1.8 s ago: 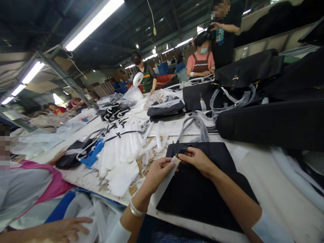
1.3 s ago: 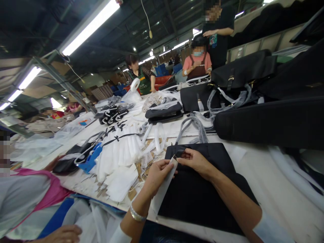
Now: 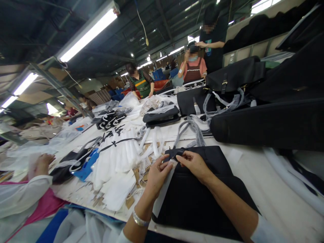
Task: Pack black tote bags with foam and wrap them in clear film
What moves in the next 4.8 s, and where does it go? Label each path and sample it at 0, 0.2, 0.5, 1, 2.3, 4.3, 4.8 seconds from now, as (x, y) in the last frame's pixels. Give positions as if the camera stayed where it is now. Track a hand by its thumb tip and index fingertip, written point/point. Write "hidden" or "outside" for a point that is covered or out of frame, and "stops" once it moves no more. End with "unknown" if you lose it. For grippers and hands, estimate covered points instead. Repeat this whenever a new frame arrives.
black tote bag: (200, 194) (201, 193) (200, 193) (199, 193) (200, 193) (206, 160) (209, 162)
clear film strap sleeve: (164, 187) (165, 180) (162, 180) (162, 181) (163, 185) (176, 157) (173, 151)
left hand: (174, 164)/(170, 156) (171, 163)/(168, 157) (168, 160)/(164, 157) (170, 162)/(168, 158) (176, 165)/(176, 165) (183, 148)/(181, 149) unknown
right hand: (176, 156)/(178, 161) (177, 156)/(179, 160) (175, 159)/(179, 162) (177, 155)/(178, 159) (177, 154)/(179, 158) (183, 163)/(177, 146) unknown

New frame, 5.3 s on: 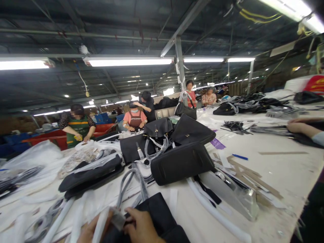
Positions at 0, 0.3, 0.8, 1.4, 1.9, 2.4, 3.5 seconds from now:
black tote bag: (158, 221) outside outside outside (127, 234) outside outside
clear film strap sleeve: (104, 221) (116, 239) (121, 228) (122, 202) (129, 193) (124, 190) (127, 194)
left hand: (114, 214)/(116, 211) (123, 211)/(125, 216) (127, 219)/(130, 214) (119, 179)/(124, 177) (128, 184)/(131, 181) (126, 184)/(131, 179) (129, 183)/(132, 187)
right hand: (128, 227)/(124, 211) (128, 221)/(126, 202) (123, 209)/(117, 206) (117, 195)/(118, 199) (124, 192)/(125, 197) (121, 164)/(123, 166) (128, 154)/(128, 156)

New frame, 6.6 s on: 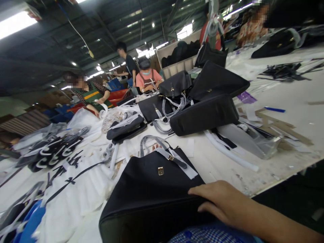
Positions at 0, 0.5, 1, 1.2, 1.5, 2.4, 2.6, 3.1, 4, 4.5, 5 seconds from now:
black tote bag: (154, 192) (171, 188) (171, 189) (173, 190) (170, 192) (176, 192) (173, 192) (163, 189) (170, 190) (138, 190) (165, 184)
right hand: (200, 207)/(186, 193) (178, 159)/(172, 152) (177, 157)/(173, 157) (171, 157)/(169, 158) (164, 159)/(163, 161) (178, 175)/(168, 181) (175, 173)/(168, 177) (211, 209)/(192, 182) (209, 194)/(204, 179) (174, 239)/(162, 209) (130, 231)/(126, 226)

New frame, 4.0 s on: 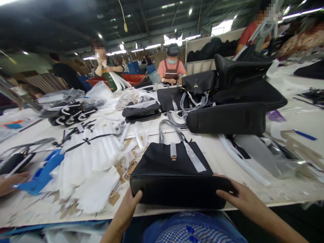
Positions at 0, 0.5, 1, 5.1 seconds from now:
black tote bag: (176, 175) (153, 164) (177, 168) (179, 168)
left hand: (141, 187)/(141, 176) (133, 139)/(130, 130) (207, 153)/(214, 147) (137, 180)/(142, 169)
right hand: (216, 189)/(211, 176) (178, 213)/(168, 187) (138, 194)/(132, 191) (220, 186)/(211, 165)

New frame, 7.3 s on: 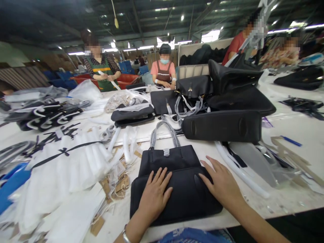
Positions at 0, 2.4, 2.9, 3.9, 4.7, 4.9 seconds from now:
white foam tube: hidden (117, 133) (174, 154) (173, 179) hidden hidden
left hand: (171, 188)/(173, 172) (117, 138)/(113, 134) (153, 166)/(163, 151) (145, 183)/(148, 177) (146, 180)/(143, 183) (146, 179)/(142, 181)
right hand: (199, 173)/(199, 163) (211, 178)/(202, 166) (201, 166)/(194, 152) (218, 184)/(203, 170) (198, 174)/(201, 177) (205, 176)/(204, 175)

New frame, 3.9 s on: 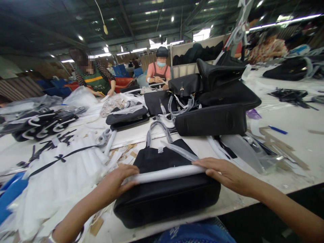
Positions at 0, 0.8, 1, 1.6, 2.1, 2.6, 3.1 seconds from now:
left hand: (139, 181)/(142, 175) (141, 179)/(139, 182) (142, 178)/(139, 181) (143, 178)/(138, 179) (167, 185)/(171, 174) (173, 190)/(175, 175) (170, 190)/(165, 169)
right hand: (205, 175)/(192, 164) (190, 168)/(194, 171) (196, 170)/(197, 170) (204, 172)/(198, 162) (188, 179)/(183, 166) (212, 192)/(211, 176) (204, 184)/(206, 165)

